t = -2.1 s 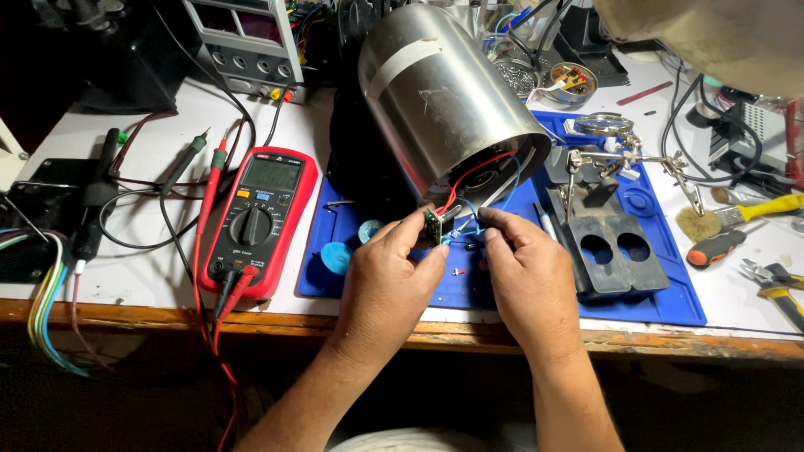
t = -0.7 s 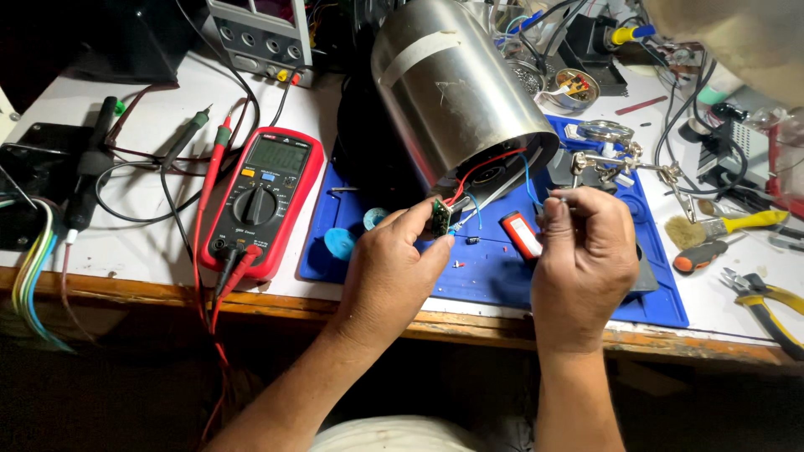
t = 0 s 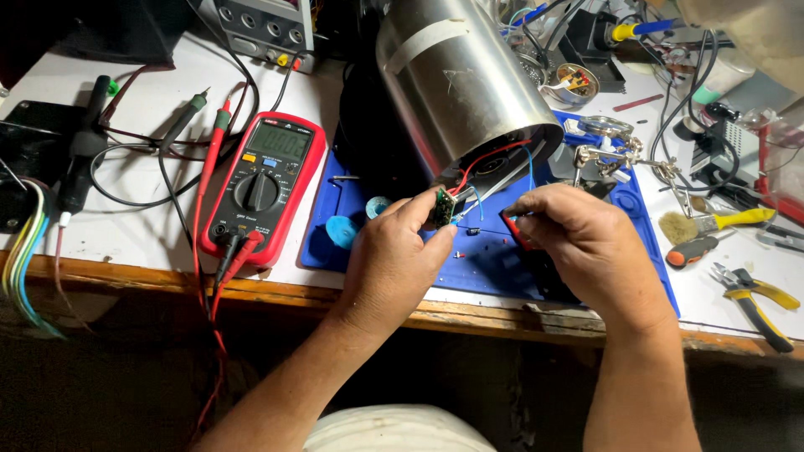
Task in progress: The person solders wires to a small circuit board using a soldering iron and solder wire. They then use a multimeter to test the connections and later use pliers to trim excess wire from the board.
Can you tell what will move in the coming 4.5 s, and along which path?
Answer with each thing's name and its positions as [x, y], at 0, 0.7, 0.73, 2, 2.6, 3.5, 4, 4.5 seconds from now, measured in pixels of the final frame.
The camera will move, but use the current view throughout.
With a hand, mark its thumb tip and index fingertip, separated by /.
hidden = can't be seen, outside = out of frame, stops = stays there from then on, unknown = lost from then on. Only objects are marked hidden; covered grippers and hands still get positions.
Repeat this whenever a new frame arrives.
small green circuit board: [443, 207] [449, 208] [448, 208] [456, 220] [454, 223] [456, 215] stops
blue and yellow soldering iron: [631, 31] [631, 31] [631, 31] [631, 31] [631, 31] [620, 176] [609, 314] [552, 295]
left hand: [447, 237]/[450, 211] [453, 236]/[448, 207] [453, 236]/[448, 209] [460, 243]/[446, 212] [458, 243]/[447, 210] [460, 238]/[450, 213] [452, 239]/[442, 219] [450, 243]/[439, 231]
right hand: [521, 230]/[515, 229] [542, 262]/[543, 236] [541, 263]/[542, 237] [581, 26]/[580, 30] [724, 97]/[715, 95] [740, 68]/[754, 36] [662, 354]/[639, 318] [573, 324]/[573, 290]

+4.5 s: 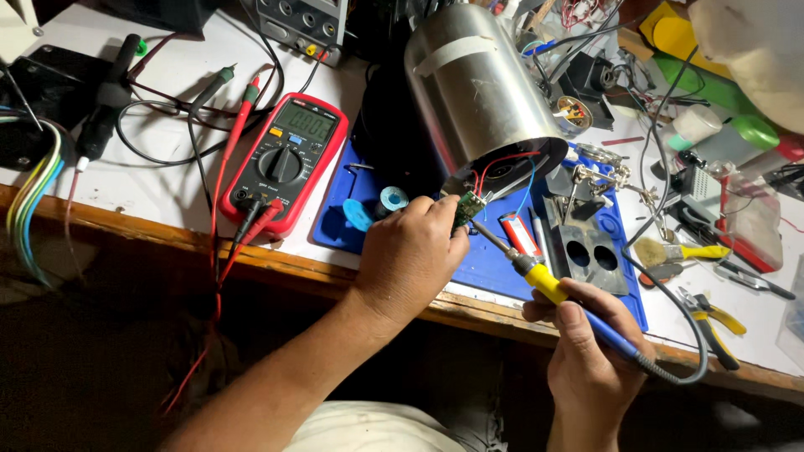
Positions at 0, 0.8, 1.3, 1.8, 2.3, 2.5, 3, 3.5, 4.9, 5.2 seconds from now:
blue and yellow soldering iron: [553, 288] [539, 289] stops
right hand: [569, 314]/[569, 287] [549, 316]/[551, 295] [548, 313]/[554, 291] [556, 321]/[563, 297] [552, 320]/[558, 298] stops

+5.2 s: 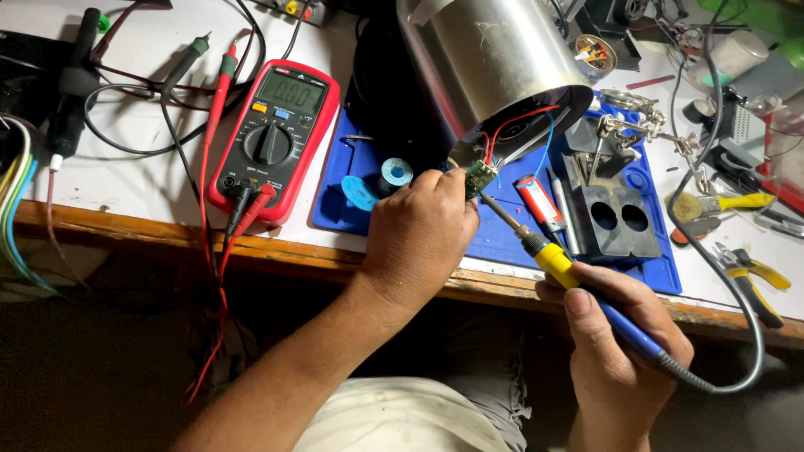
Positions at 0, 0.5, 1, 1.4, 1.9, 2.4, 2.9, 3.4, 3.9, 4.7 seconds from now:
small green circuit board: [479, 178] [480, 177] [479, 178] [479, 178] [480, 176] [480, 177] [480, 177] [470, 175] [462, 175] [463, 172]
right hand: [576, 300]/[582, 275] [573, 300]/[579, 273] [572, 301]/[579, 274] [571, 298]/[576, 274] [566, 301]/[571, 279] [562, 300]/[570, 278] [559, 303]/[564, 282] [571, 302]/[577, 280] [573, 297]/[575, 273] [569, 295]/[569, 271]

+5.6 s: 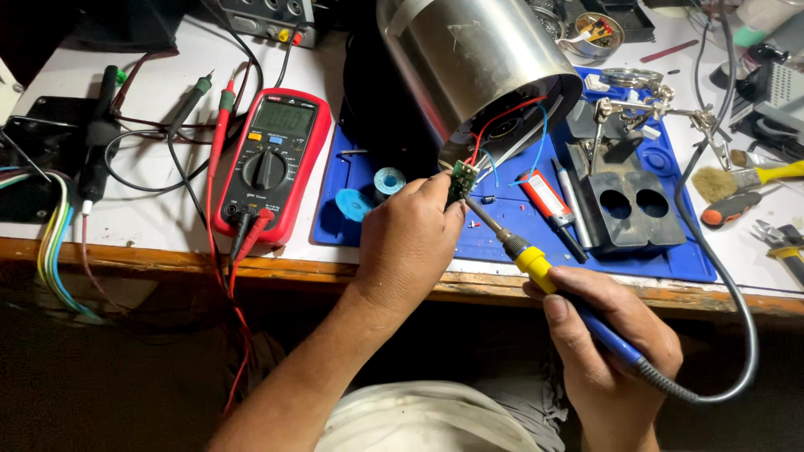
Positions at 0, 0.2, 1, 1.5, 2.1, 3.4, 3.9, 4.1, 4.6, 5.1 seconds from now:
small green circuit board: [462, 180] [462, 180] [464, 179] [465, 181] [462, 179] [466, 181] [456, 188] [454, 188] [457, 197] [461, 192]
blue and yellow soldering iron: [543, 272] [543, 270] [545, 269] [537, 274] [532, 274] [553, 272] outside outside outside outside
left hand: [464, 214]/[449, 205] [464, 214]/[450, 205] [465, 213]/[449, 209] [462, 211]/[448, 206] [464, 211]/[449, 206] [471, 213]/[454, 201] [464, 216]/[448, 192] [463, 218]/[447, 193] [463, 217]/[450, 181] [466, 212]/[450, 178]
right hand: [553, 304]/[558, 279] [554, 302]/[559, 278] [556, 301]/[561, 276] [542, 305]/[548, 282] [539, 308]/[543, 286] [558, 315]/[563, 286] outside outside outside outside

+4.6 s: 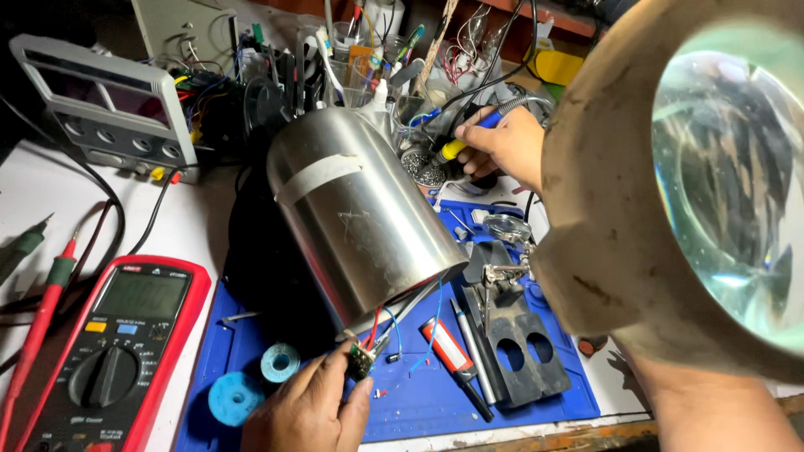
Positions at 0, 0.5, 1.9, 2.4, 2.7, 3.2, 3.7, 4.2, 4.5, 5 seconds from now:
blue and yellow soldering iron: [460, 143] [547, 129] hidden hidden hidden [517, 164] stops
yellow-handled cutting pliers: [649, 380] [649, 380] [649, 380] [654, 372] [673, 414] [406, 431] [405, 419] [433, 433] [589, 423] [629, 411]
left hand: [367, 383]/[351, 344] [369, 383]/[351, 345] [370, 392]/[352, 381] [368, 389]/[343, 403] [368, 390]/[343, 395] [360, 393]/[353, 353] [364, 397]/[352, 366] [363, 389]/[343, 392] [365, 392]/[345, 388] [363, 391]/[349, 382]
right hand: [462, 139]/[462, 145] [562, 121]/[561, 123] outside/[559, 439] [652, 397]/[667, 360] [671, 427]/[652, 396] [403, 425]/[387, 450] [397, 407]/[392, 446] [445, 420]/outside [591, 441]/outside [604, 392]/[649, 430]

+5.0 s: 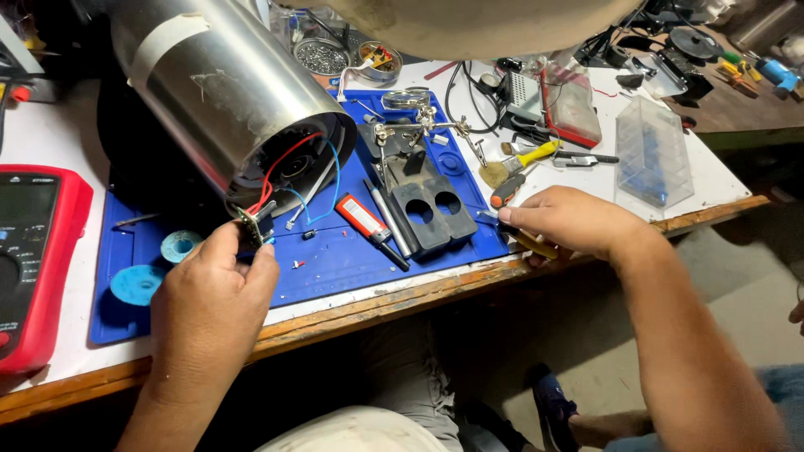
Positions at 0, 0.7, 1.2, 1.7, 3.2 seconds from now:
yellow-handled cutting pliers: [518, 234] [328, 282] [285, 281] [283, 284] [288, 281]
left hand: [267, 258]/[255, 256] [267, 256]/[247, 264] [260, 255]/[257, 248] [264, 256]/[259, 242] [270, 253]/[257, 234]
right hand: [496, 223]/[533, 243] [347, 266]/[387, 304] [298, 260]/[312, 302] [300, 247]/[294, 295] [301, 252]/[322, 298]

